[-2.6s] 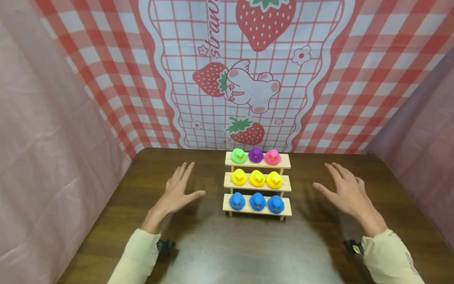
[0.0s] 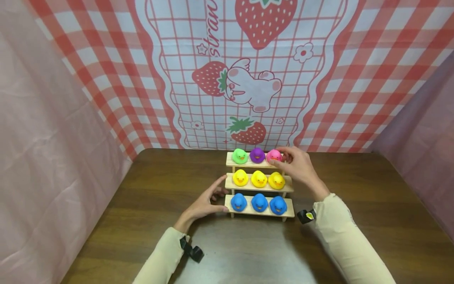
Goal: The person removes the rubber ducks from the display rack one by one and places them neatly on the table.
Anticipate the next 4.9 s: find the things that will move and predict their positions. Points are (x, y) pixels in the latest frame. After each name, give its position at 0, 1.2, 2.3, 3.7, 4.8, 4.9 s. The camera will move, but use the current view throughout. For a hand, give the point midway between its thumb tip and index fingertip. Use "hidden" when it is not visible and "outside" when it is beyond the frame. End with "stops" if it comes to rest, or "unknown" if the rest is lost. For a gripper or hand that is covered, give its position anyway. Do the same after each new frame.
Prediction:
pink rubber duck: (275, 157) (306, 155) (304, 179) stops
right hand: (276, 156) (307, 156) (307, 178) (307, 164) (281, 154) (278, 154)

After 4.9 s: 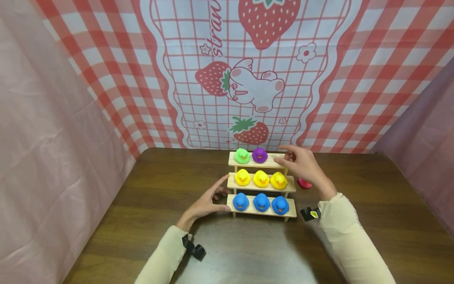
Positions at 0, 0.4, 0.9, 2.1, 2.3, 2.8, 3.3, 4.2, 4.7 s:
purple rubber duck: (260, 155) (260, 155) (260, 155) (270, 152) (277, 151) (298, 151) (311, 158) (321, 175) (321, 180)
right hand: (280, 154) (271, 155) (264, 154) (273, 151) (280, 150) (301, 151) (314, 159) (324, 175) (325, 180)

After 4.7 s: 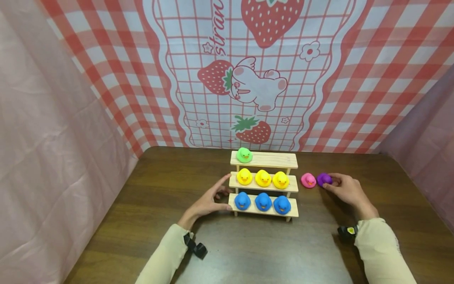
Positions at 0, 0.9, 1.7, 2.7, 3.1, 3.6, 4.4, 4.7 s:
right hand: (328, 180) (328, 173) (312, 153) (272, 149) (259, 152) (250, 154) (248, 153) (254, 152)

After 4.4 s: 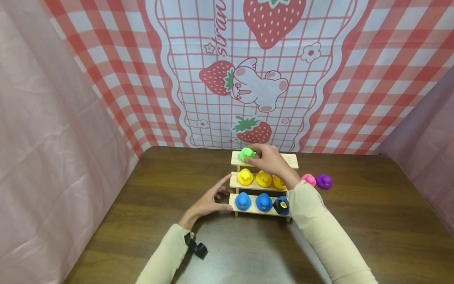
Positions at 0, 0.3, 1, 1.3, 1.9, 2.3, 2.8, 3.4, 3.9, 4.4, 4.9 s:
green rubber duck: (247, 155) (253, 153) (271, 152) (283, 152) (310, 155) (322, 161) (333, 167) (341, 177) (341, 182) stops
right hand: (249, 154) (255, 152) (274, 150) (286, 150) (312, 155) (324, 160) (335, 166) (343, 175) (343, 180) (342, 180) (342, 170)

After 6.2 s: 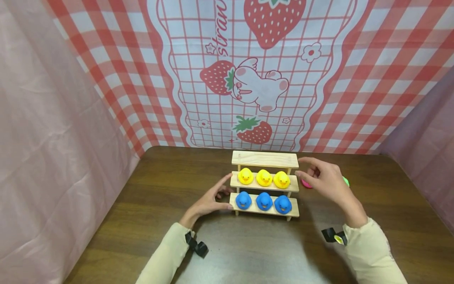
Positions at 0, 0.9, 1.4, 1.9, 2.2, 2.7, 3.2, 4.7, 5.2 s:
yellow rubber duck: (282, 180) (282, 179) (282, 179) (287, 177) (295, 175) (312, 178) (312, 186) (309, 195) (309, 195)
right hand: (301, 168) (284, 179) (285, 181) (290, 178) (299, 176) (317, 179) (317, 186) (314, 193) (316, 184)

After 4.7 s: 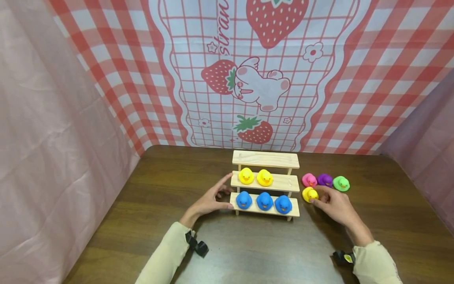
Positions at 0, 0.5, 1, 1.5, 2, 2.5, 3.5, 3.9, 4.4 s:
yellow rubber duck: (265, 178) (265, 178) (265, 178) (265, 178) (265, 178) (264, 178) (266, 177) (270, 175) (281, 176)
right hand: (314, 193) (316, 184) (309, 176) (296, 173) (280, 172) (270, 174) (268, 178) (272, 178) (284, 177)

